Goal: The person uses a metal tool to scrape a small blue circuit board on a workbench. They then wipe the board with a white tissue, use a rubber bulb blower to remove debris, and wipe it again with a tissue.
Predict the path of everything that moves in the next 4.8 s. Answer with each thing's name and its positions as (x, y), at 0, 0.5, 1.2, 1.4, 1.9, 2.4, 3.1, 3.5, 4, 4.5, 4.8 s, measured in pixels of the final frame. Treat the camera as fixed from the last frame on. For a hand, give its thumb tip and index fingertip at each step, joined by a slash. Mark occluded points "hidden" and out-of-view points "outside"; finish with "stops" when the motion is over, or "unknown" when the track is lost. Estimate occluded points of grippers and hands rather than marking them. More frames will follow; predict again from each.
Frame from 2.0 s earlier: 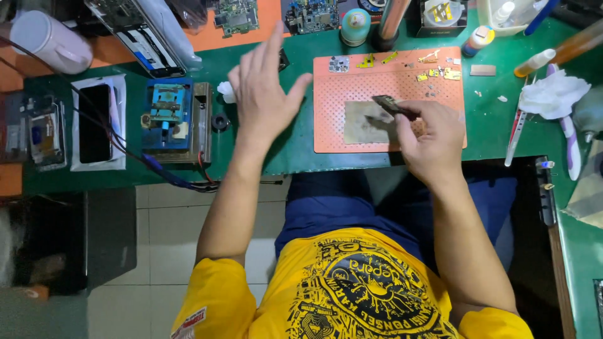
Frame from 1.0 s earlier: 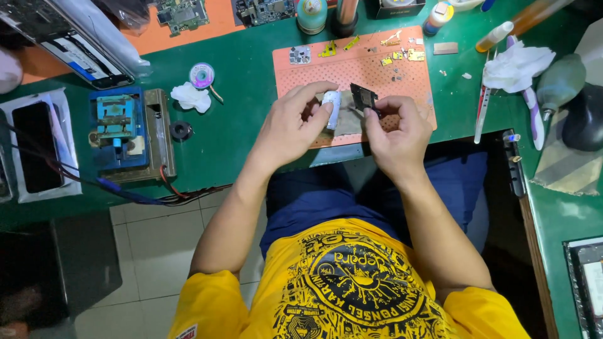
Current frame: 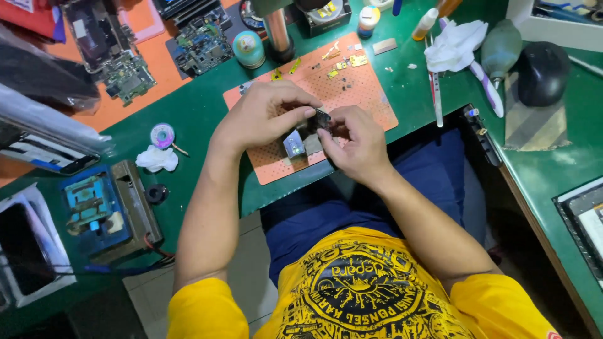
small blue circuit board: (321, 119) (317, 119) (312, 127) (309, 129) (304, 130) (303, 130) (304, 132) (303, 133) (302, 134) (306, 131) (306, 131)
green rubber bulb blower: (500, 49) (500, 49) (456, 79) (332, 135) (306, 144) (285, 142) (287, 148) (291, 146) (277, 147) (291, 140) (300, 151)
left hand: (312, 113)/(320, 107) (306, 109)/(319, 104) (301, 110)/(314, 109) (301, 110)/(313, 112) (300, 114)/(312, 117) stops
right hand: (323, 129)/(329, 125) (403, 80)/(417, 68) (485, 87)/(482, 56) (363, 151)/(355, 115) (327, 127)/(331, 139) (311, 130)/(306, 129) (316, 137)/(307, 133) (324, 134)/(313, 126) (287, 144)/(309, 113) (318, 125)/(315, 118) (320, 134)/(324, 142)

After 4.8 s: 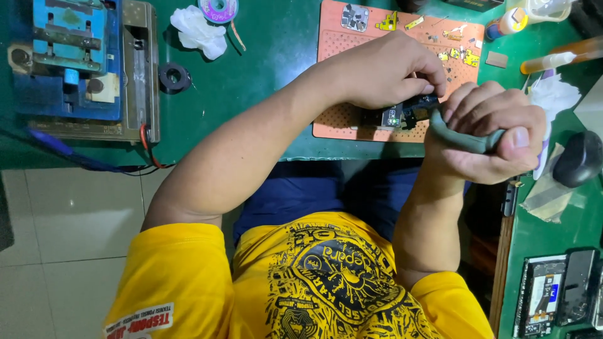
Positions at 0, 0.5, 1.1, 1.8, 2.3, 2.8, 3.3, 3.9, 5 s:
small blue circuit board: (419, 107) (416, 109) (430, 94) (428, 97) (429, 95) (429, 97) (429, 98) (426, 96) (450, 87)
green rubber bulb blower: (464, 136) (466, 113) (486, 123) (484, 129) (465, 135) (487, 112) (499, 109) (482, 116) outside
left hand: (433, 86)/(438, 96) (431, 84)/(434, 94) (428, 64)/(440, 70) (423, 67)/(434, 76) (420, 65)/(433, 75) (419, 65)/(433, 75) (422, 65)/(435, 75) (423, 67)/(434, 75) (439, 62)/(457, 61)
right hand: (508, 130)/(477, 137) (513, 121)/(480, 97) (551, 135)/(520, 112) (545, 136)/(506, 124) (519, 132)/(486, 136) (545, 119)/(513, 96) (570, 105)/(529, 97) (542, 107)/(509, 115) outside

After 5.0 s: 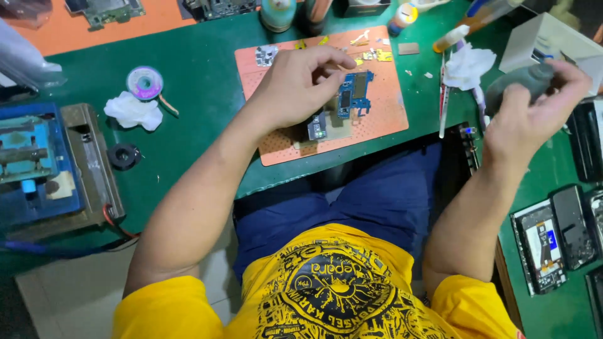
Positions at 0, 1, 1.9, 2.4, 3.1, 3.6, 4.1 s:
small blue circuit board: (355, 93) (370, 79) (364, 74) (364, 69) (372, 63) stops
green rubber bulb blower: (516, 87) (535, 87) stops
crumpled white tissue: (468, 67) (423, 101) (385, 89) (391, 84) (381, 78) (380, 90) (411, 104)
left hand: (336, 77)/(352, 71) (343, 87)/(368, 50) (338, 80)/(357, 43) (341, 79)/(356, 42) (347, 83)/(359, 42) (349, 88)/(364, 52) (351, 83)/(355, 38)
right hand: (515, 94)/(547, 69) (424, 106)/(427, 97) (362, 102)/(366, 96) (361, 93)/(365, 82) (373, 82)/(373, 78) (371, 81)/(374, 87) (406, 89)/(420, 83)

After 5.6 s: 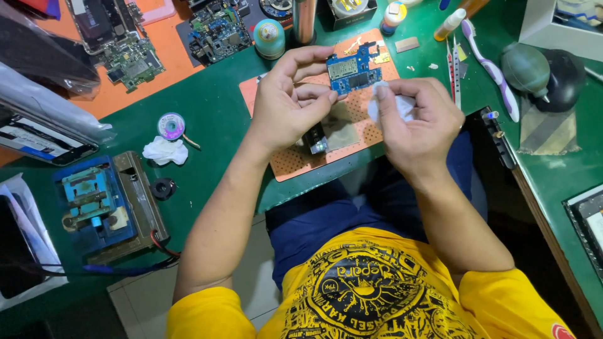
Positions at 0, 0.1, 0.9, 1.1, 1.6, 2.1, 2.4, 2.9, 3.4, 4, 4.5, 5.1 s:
small blue circuit board: (354, 71) (356, 74) (356, 72) (357, 74) (357, 78) (357, 76) (355, 79) (357, 76) (354, 78) (357, 77) (351, 109) (332, 127)
crumpled white tissue: (390, 104) (394, 99) (382, 96) (376, 99) (399, 103) (363, 93) (362, 94) (376, 90) (377, 89) (376, 101) (374, 141) (375, 149)
left hand: (336, 94)/(329, 53) (336, 97)/(332, 58) (337, 97)/(337, 62) (336, 98)/(338, 64) (335, 98)/(334, 58) (336, 98)/(336, 61) (335, 100)/(335, 62) (334, 97)/(332, 56) (335, 99)/(333, 60) (334, 98)/(334, 59) (326, 107)/(348, 85) (336, 139)/(338, 120)
right hand: (380, 85)/(384, 89) (383, 79)/(390, 82) (371, 82)/(375, 88) (361, 86)/(367, 89) (400, 80)/(404, 83) (353, 102)/(354, 90) (353, 105)/(353, 91) (371, 104)/(375, 89) (362, 103)/(368, 87) (381, 100)/(387, 91) (369, 115)/(372, 111) (345, 136)/(342, 129)

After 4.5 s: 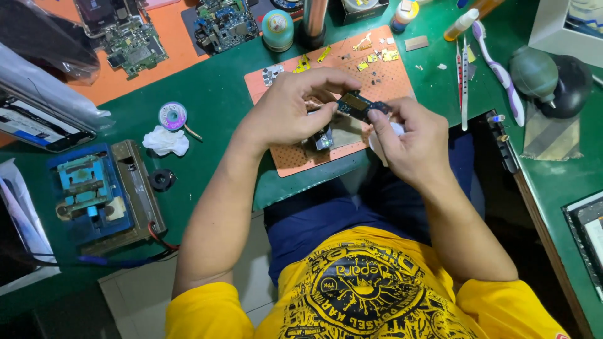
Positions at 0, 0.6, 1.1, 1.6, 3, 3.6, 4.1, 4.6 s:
small blue circuit board: (361, 106) (341, 124) (350, 133) (351, 134) (363, 126) (364, 126) (363, 130) (360, 131)
crumpled white tissue: (382, 140) (381, 148) (381, 155) outside outside stops
red and silver tweezers: (463, 84) (463, 84) (463, 84) (463, 84) (485, 67) (542, 44) (590, 25) hidden
purple and white toothbrush: (499, 73) (499, 73) (499, 73) (499, 73) (499, 73) (499, 73) (495, 53) outside
left hand: (335, 103)/(361, 82) (344, 136)/(347, 117) (346, 130)/(355, 126) (340, 126)/(354, 132) (347, 117)/(365, 119) (346, 115)/(365, 123) (346, 120)/(364, 124) (343, 121)/(365, 127)
right hand: (378, 114)/(381, 110) (352, 134)/(349, 127) (387, 151)/(378, 131) outside (486, 87)/(498, 95) outside (507, 77)/(507, 80) (583, 51)/(600, 53)

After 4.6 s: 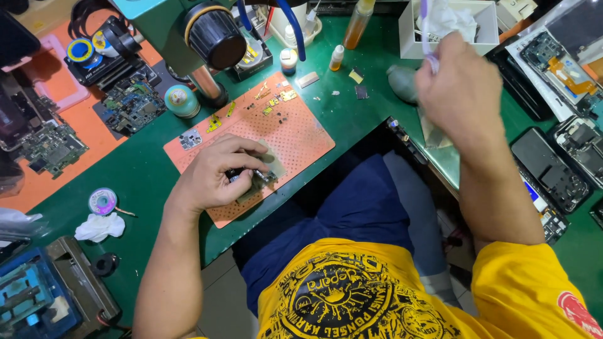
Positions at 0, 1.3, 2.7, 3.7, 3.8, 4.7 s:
left hand: (246, 171)/(268, 171) (240, 175)/(262, 175) (242, 209)/(236, 148) (246, 203)/(240, 194) (245, 202)/(239, 194) (250, 200)/(228, 180)
right hand: (425, 63)/(439, 61) (419, 40)/(428, 1) (261, 188)/(262, 173) (261, 190)/(258, 173) stops

